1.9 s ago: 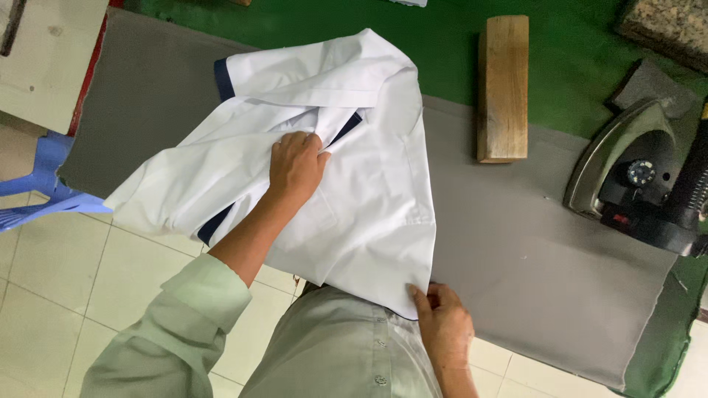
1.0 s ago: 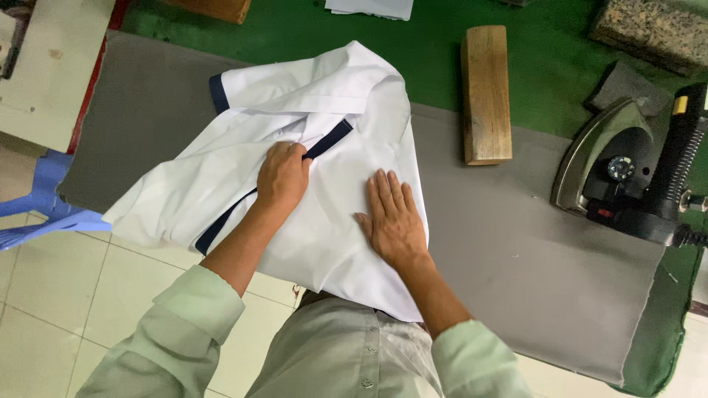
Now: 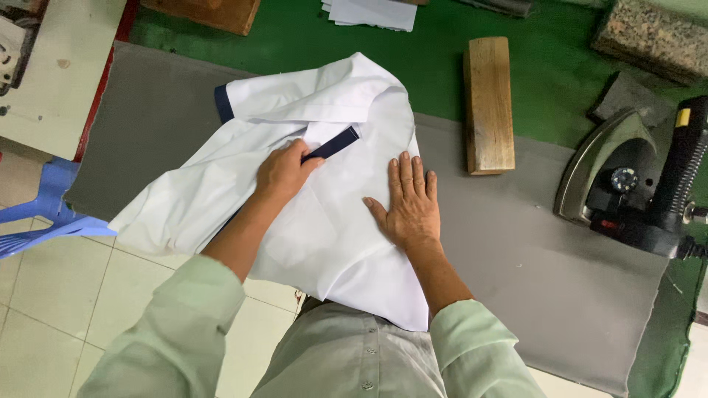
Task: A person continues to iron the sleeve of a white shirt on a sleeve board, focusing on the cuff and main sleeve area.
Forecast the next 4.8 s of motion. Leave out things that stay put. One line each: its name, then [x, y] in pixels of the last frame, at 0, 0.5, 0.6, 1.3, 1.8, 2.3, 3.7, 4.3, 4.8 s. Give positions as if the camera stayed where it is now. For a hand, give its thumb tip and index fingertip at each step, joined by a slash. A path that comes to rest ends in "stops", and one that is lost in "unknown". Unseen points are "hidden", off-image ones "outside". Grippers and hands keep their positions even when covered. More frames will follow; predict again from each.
left hand: [321, 166]/[306, 162] [241, 190]/[233, 198] [246, 194]/[235, 199] [371, 192]/[384, 168] [402, 149]/[419, 135] [413, 165]/[428, 152] [394, 201]/[405, 177] [403, 178]/[411, 158] [412, 157]/[423, 143]
right hand: [365, 202]/[394, 166] [366, 201]/[391, 166] [366, 201]/[391, 166] [376, 198]/[393, 166] [373, 217]/[401, 185] [370, 219]/[401, 187] [373, 247]/[395, 212] [367, 236]/[394, 196] [385, 204]/[400, 175]

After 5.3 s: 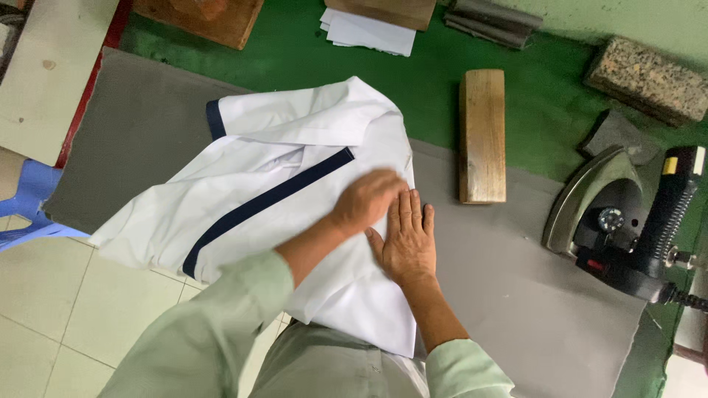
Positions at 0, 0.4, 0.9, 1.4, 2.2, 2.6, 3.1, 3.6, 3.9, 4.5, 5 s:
steam iron with black handle: [613, 226] [613, 226] [613, 226] [613, 226] [613, 226] [613, 226] [613, 226] [613, 226] [611, 230] [459, 250] [430, 195]
long light wooden clapper block: [482, 136] [482, 136] [482, 136] [482, 136] [482, 136] [482, 136] [482, 136] [493, 121] [500, 121] stops
left hand: [402, 193]/[414, 187] [307, 203]/[293, 183] [295, 186]/[283, 187] [380, 245]/[380, 211] [400, 216]/[404, 189] [399, 229]/[400, 192] [404, 236]/[411, 212] [412, 249]/[417, 211] [411, 250]/[416, 212] [396, 183]/[423, 153] [422, 291]/[415, 253]
right hand: [368, 236]/[395, 200] [365, 234]/[395, 200] [362, 236]/[394, 202] [366, 237]/[393, 202] [386, 229]/[395, 198] [405, 200]/[408, 177] [389, 272]/[402, 242] [484, 194]/[499, 166] [639, 191]/[661, 205] [446, 253]/[463, 236] [406, 203]/[419, 184]

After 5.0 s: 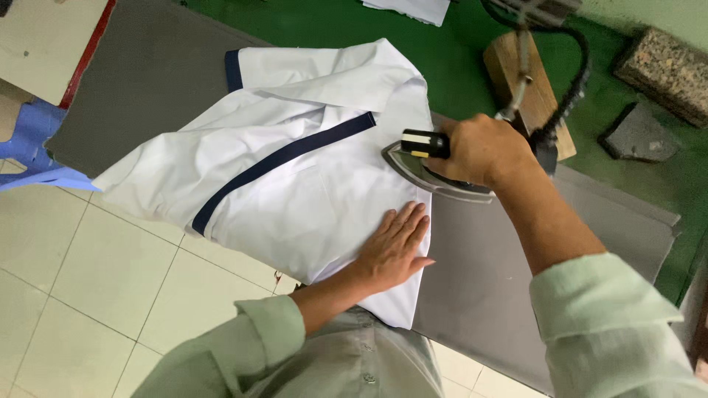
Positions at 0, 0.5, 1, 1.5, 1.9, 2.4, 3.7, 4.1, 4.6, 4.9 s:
steam iron with black handle: [454, 166] [437, 176] [445, 200] [454, 215] [455, 210] [461, 184] [465, 181] [481, 185] [455, 184] [454, 184]
left hand: [431, 263]/[428, 226] [447, 291]/[431, 235] [453, 305]/[434, 252] [452, 309]/[434, 257] [450, 299]/[432, 257] [448, 282]/[440, 235] [443, 285]/[438, 236] [433, 274]/[424, 234] [408, 220]/[406, 186] [403, 212]/[397, 175]
right hand: [429, 171]/[443, 154] [417, 193]/[420, 175] [426, 219]/[426, 203] [432, 228]/[428, 206] [433, 218]/[436, 197] [440, 186]/[450, 169] [434, 147]/[463, 156] [469, 134]/[477, 166] [452, 124]/[463, 158] [453, 126]/[464, 158]

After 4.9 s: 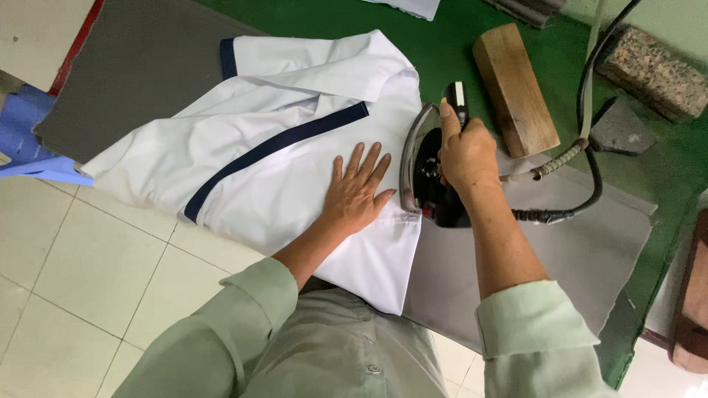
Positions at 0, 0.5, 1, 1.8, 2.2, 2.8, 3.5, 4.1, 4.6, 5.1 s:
steam iron with black handle: [442, 168] [440, 167] [442, 132] [432, 159] [425, 166] [425, 154] [434, 124] [434, 121] [445, 150] [444, 169]
left hand: [393, 197]/[388, 161] [390, 195]/[386, 161] [416, 254]/[415, 214] [426, 294]/[421, 243] [427, 296]/[421, 243] [426, 294]/[421, 242] [428, 250]/[421, 205] [424, 254]/[418, 205] [397, 195]/[390, 158] [396, 191]/[385, 152]
right hand: [441, 110]/[452, 143] [430, 106]/[442, 144] [447, 68]/[456, 102] [427, 100]/[437, 138] [415, 110]/[426, 148] [422, 94]/[432, 133] [440, 53]/[444, 99] [443, 55]/[446, 93] [445, 89]/[454, 127] [448, 105]/[455, 145]

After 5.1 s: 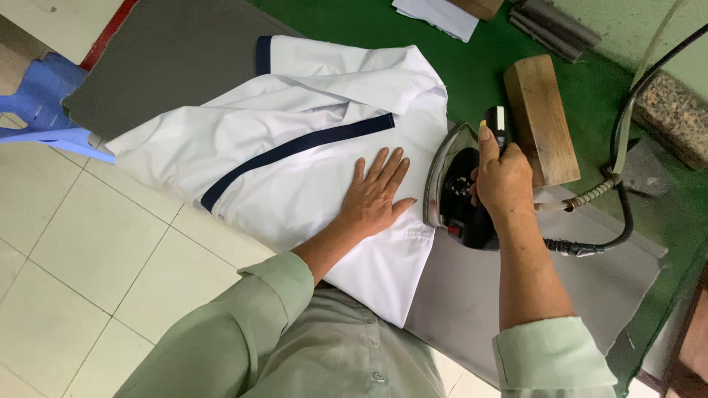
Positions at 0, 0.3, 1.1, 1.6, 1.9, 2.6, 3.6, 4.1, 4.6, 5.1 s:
steam iron with black handle: [468, 190] [470, 189] [455, 153] [472, 193] [459, 185] [460, 197] [608, 277] [639, 238] [629, 246] [629, 246]
long light wooden clapper block: [541, 121] [541, 121] [541, 121] [541, 121] [541, 121] [541, 121] [541, 121] [541, 121] [502, 137] [441, 160]
left hand: [415, 205]/[408, 165] [416, 205]/[408, 164] [400, 189]/[397, 157] [396, 187]/[393, 155] [397, 187]/[391, 154] [387, 179]/[386, 147] [405, 193]/[402, 160] [405, 191]/[402, 158] [402, 191]/[401, 158] [398, 188]/[399, 158]
right hand: [481, 129]/[481, 168] [481, 128]/[480, 170] [461, 96]/[467, 132] [453, 188]/[474, 183] [445, 182]/[458, 174] [444, 215]/[446, 201] [632, 247]/[638, 275] [676, 197]/[701, 219] [484, 148]/[516, 114] [422, 171]/[450, 142]

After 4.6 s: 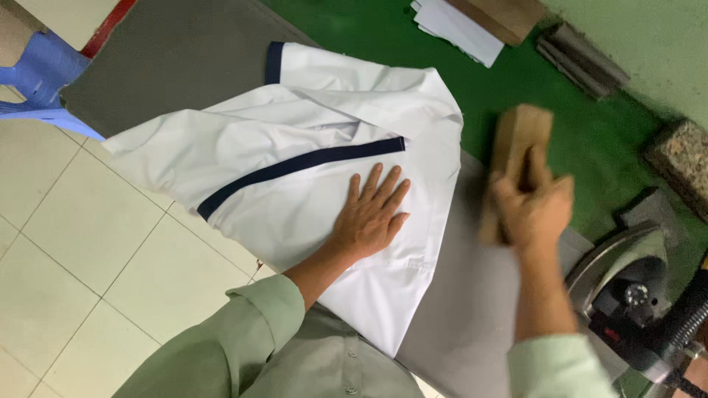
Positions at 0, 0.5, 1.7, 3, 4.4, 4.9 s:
white shirt with navy trim: [331, 185] [331, 185] [331, 185] [331, 185] [290, 181] [286, 192]
long light wooden clapper block: [515, 175] [448, 192] [454, 188] [463, 185] [546, 222] [546, 222]
left hand: [406, 221]/[409, 187] [402, 218]/[406, 186] [400, 218]/[406, 186] [402, 218]/[406, 185] [279, 211]/[285, 215] [273, 136]/[296, 132]
right hand: [495, 185]/[533, 154] [429, 201]/[461, 176] [437, 198]/[470, 176] [440, 193]/[478, 170] [372, 346]/[375, 345] [426, 340]/[434, 335]

